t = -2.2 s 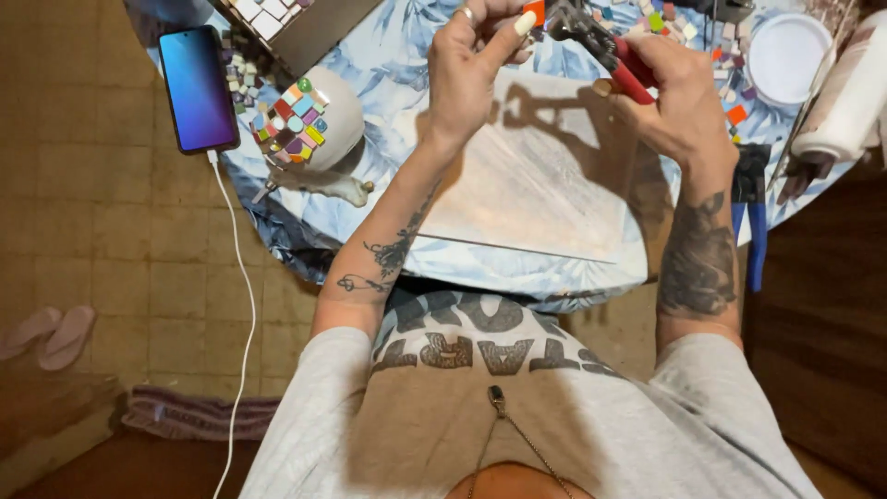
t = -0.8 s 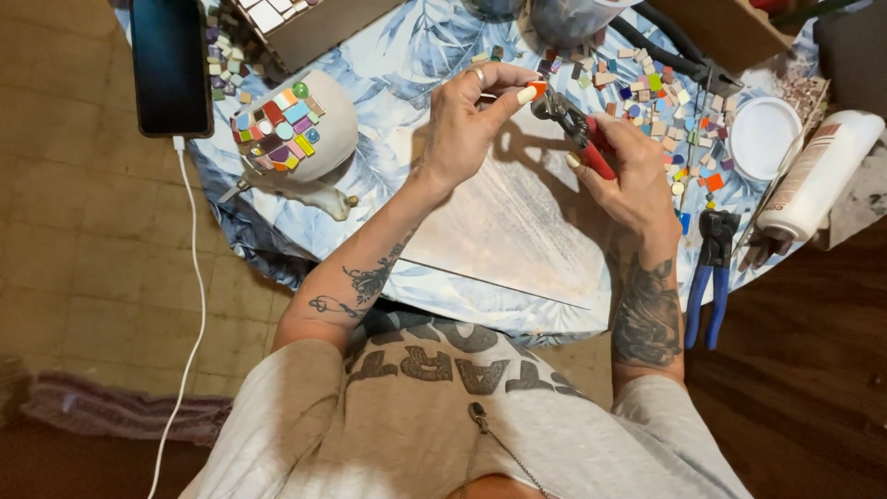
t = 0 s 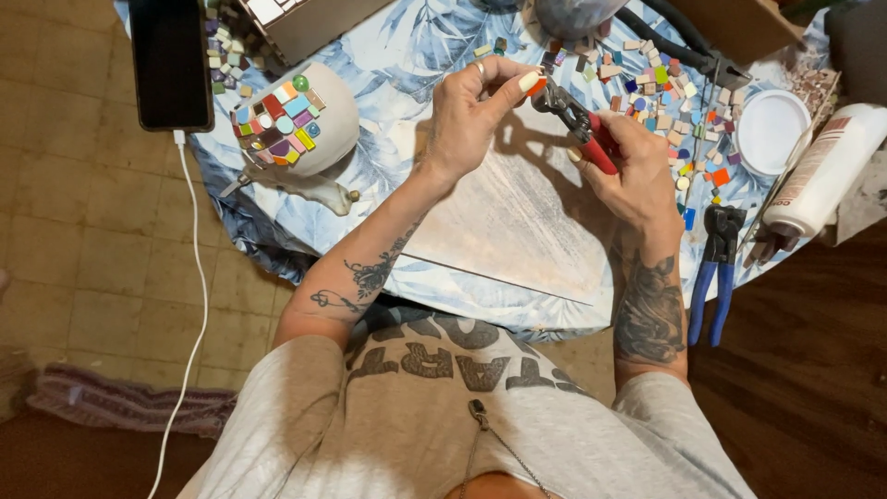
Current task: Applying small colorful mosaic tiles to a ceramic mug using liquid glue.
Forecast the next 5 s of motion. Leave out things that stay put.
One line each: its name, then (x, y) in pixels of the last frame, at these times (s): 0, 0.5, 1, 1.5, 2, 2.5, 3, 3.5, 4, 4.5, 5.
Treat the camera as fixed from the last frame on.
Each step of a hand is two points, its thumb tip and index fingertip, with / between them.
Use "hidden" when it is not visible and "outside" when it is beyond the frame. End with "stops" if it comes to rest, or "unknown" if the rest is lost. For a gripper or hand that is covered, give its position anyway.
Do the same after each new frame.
red-handled tile nippers: (579, 123) (579, 124) (576, 127) (572, 121) (677, 101) (711, 120) (721, 151) (709, 172) stops
orange mosaic tile piece: (536, 86) (536, 87) (536, 93) (515, 104) (543, 124) (560, 149) (561, 171) (588, 166) (613, 161) (637, 157) (561, 191)
orange mosaic tile piece: hidden hidden hidden hidden (527, 134) (549, 151) (548, 171) (534, 172) hidden hidden hidden
left hand: (528, 78)/(536, 75) (530, 82)/(536, 74) (499, 62)/(536, 50) (503, 76)/(532, 67) (473, 52)/(574, 72) (515, 74)/(593, 99) (504, 87)/(597, 113) (488, 91)/(584, 111) (583, 63)/(632, 66) (606, 178)/(643, 118) (552, 199)/(566, 172)
right hand: (576, 155)/(590, 123) (574, 154)/(587, 120) (580, 161)/(599, 148) (595, 159)/(604, 160) (646, 111)/(667, 119) (680, 140)/(749, 134) (684, 163)/(723, 147) (564, 171)/(564, 166) (601, 139)/(604, 139) (649, 158)/(637, 160) (579, 189)/(556, 194)

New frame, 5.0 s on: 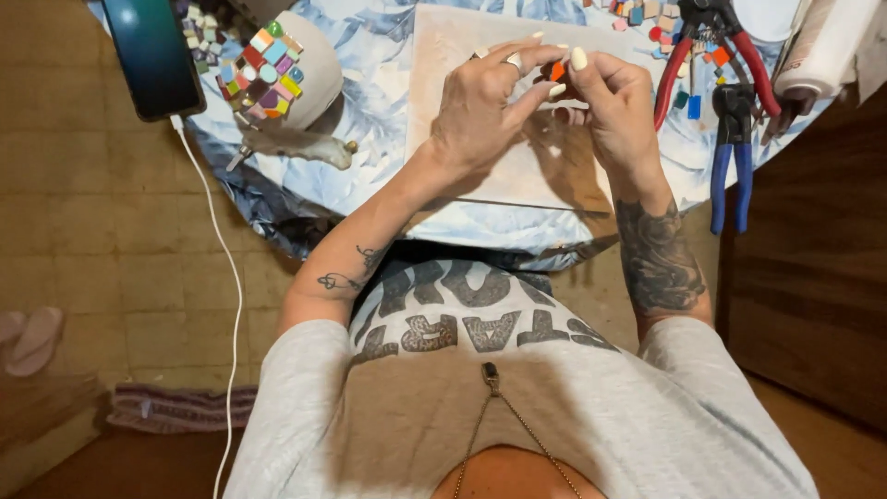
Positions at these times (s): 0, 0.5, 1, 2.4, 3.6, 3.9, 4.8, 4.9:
orange mosaic tile piece: (557, 71) (541, 93) hidden hidden hidden hidden hidden hidden
left hand: (550, 85)/(560, 48) (541, 104)/(542, 70) (515, 242)/(516, 178) (516, 260)/(521, 180) stops
right hand: (575, 58)/(553, 76) (546, 89)/(534, 110) (568, 182)/(576, 183) (595, 199)/(602, 202) (491, 82)/(504, 90) (582, 187)/(590, 188) (506, 85)/(515, 92) unknown

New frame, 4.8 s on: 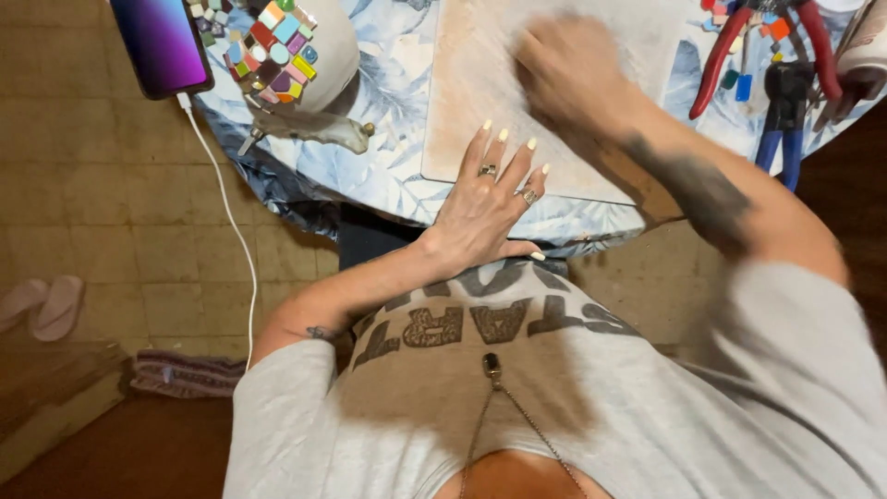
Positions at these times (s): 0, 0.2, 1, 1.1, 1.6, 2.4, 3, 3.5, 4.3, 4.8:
left hand: (538, 257)/(545, 170) (538, 255)/(545, 172) (559, 179)/(573, 146) (558, 176)/(564, 156) (556, 218)/(559, 152) (538, 232)/(548, 158) stops

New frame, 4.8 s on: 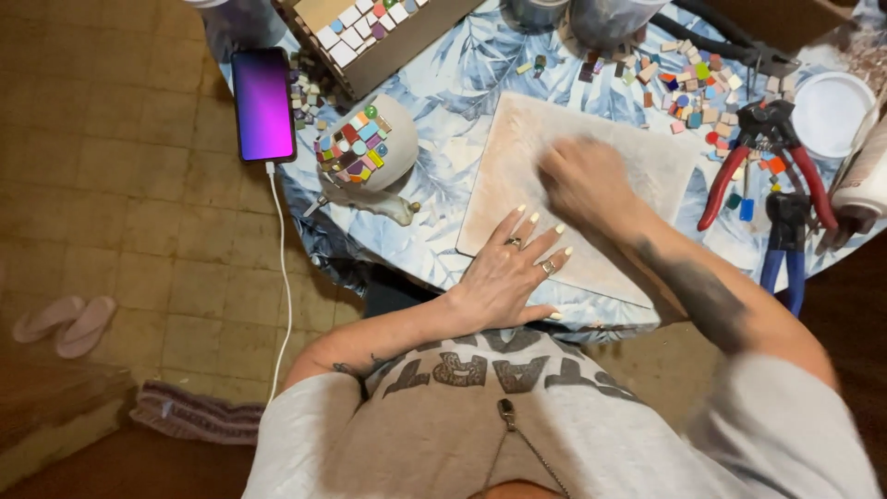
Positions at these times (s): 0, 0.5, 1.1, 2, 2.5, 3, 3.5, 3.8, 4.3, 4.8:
orange mosaic tile piece: hidden hidden hidden (629, 224) (590, 188) (586, 192) (582, 194) (578, 200) (582, 207) (584, 212)
left hand: (552, 313)/(566, 255) (555, 312)/(567, 252) (555, 310)/(569, 250) (589, 279)/(596, 220) (573, 206)/(594, 173) (572, 197)/(591, 184) (568, 210)/(586, 186) (571, 200)/(593, 191) (571, 219)/(592, 199) (573, 224)/(596, 205)
right hand: (543, 167)/(551, 174) (617, 266)/(624, 271) (618, 257)/(623, 262) (638, 230)/(642, 244) (600, 184)/(585, 205) (595, 186)/(576, 207) (589, 192)/(568, 205) (588, 198)/(566, 213) (593, 207)/(571, 229) (593, 212)/(575, 239)

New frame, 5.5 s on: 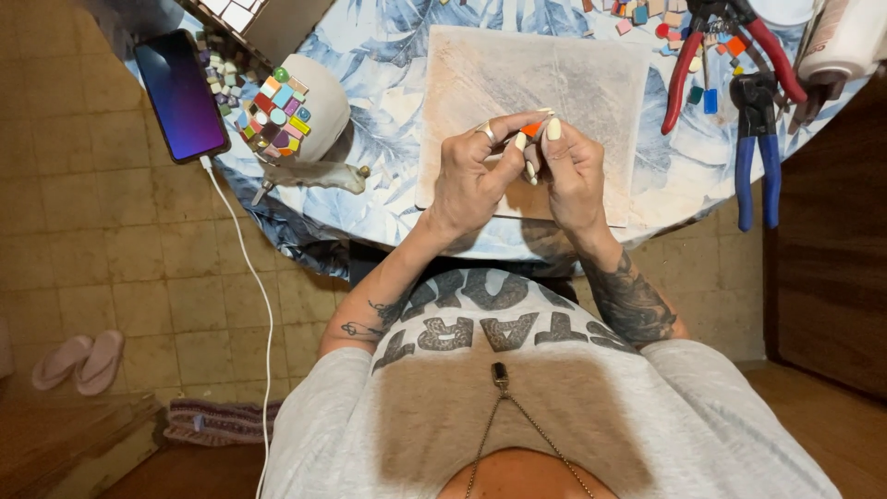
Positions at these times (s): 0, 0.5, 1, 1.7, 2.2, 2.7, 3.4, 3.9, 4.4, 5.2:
orange mosaic tile piece: (532, 129) (532, 131) (531, 136) (564, 138) (556, 142) (553, 149) hidden hidden hidden hidden
left hand: (521, 139)/(543, 118) (521, 141)/(543, 115) (523, 142)/(544, 118) (557, 136)/(570, 123) (559, 154)/(570, 123) (546, 159)/(551, 134) (539, 165)/(537, 140) (534, 235)/(533, 175) (537, 241)/(533, 172) (536, 251)/(532, 177)
right hand: (553, 124)/(527, 151) (553, 127)/(526, 152) (539, 130)/(528, 154) (574, 135)/(545, 132) (570, 143)/(560, 171) (559, 141)/(546, 153) (544, 153)/(544, 163) (576, 176)/(590, 181) (575, 157)/(577, 171) (608, 214)/(618, 212)

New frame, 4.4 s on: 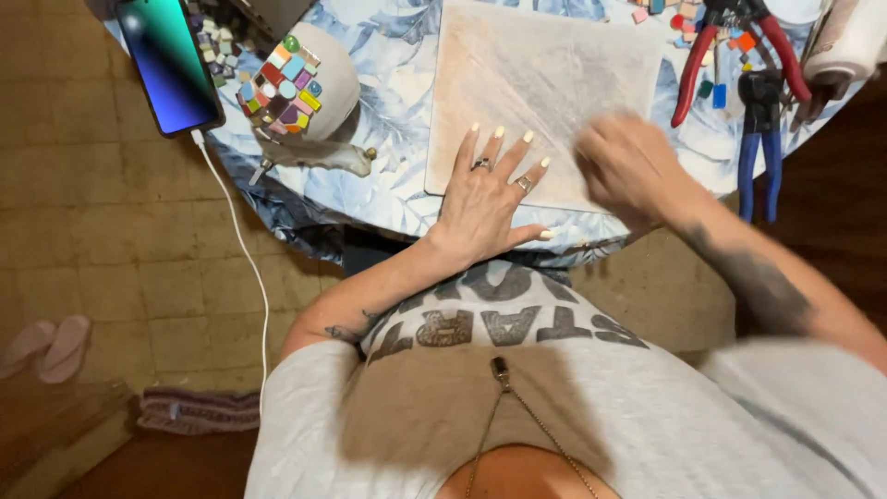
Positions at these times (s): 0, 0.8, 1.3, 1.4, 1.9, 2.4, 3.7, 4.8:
left hand: (547, 231)/(546, 160) (546, 241)/(545, 165) (545, 238)/(544, 160) (545, 238)/(546, 158) (547, 235)/(548, 160) (547, 231)/(556, 163) (555, 226)/(559, 160) (562, 166)/(537, 191)
right hand: (588, 147)/(590, 161) (615, 205)/(625, 204) (526, 65)/(531, 69) (546, 72)/(561, 86) (561, 117)/(574, 134) (537, 99)/(543, 99) (641, 194)/(651, 201) (581, 151)/(572, 175)

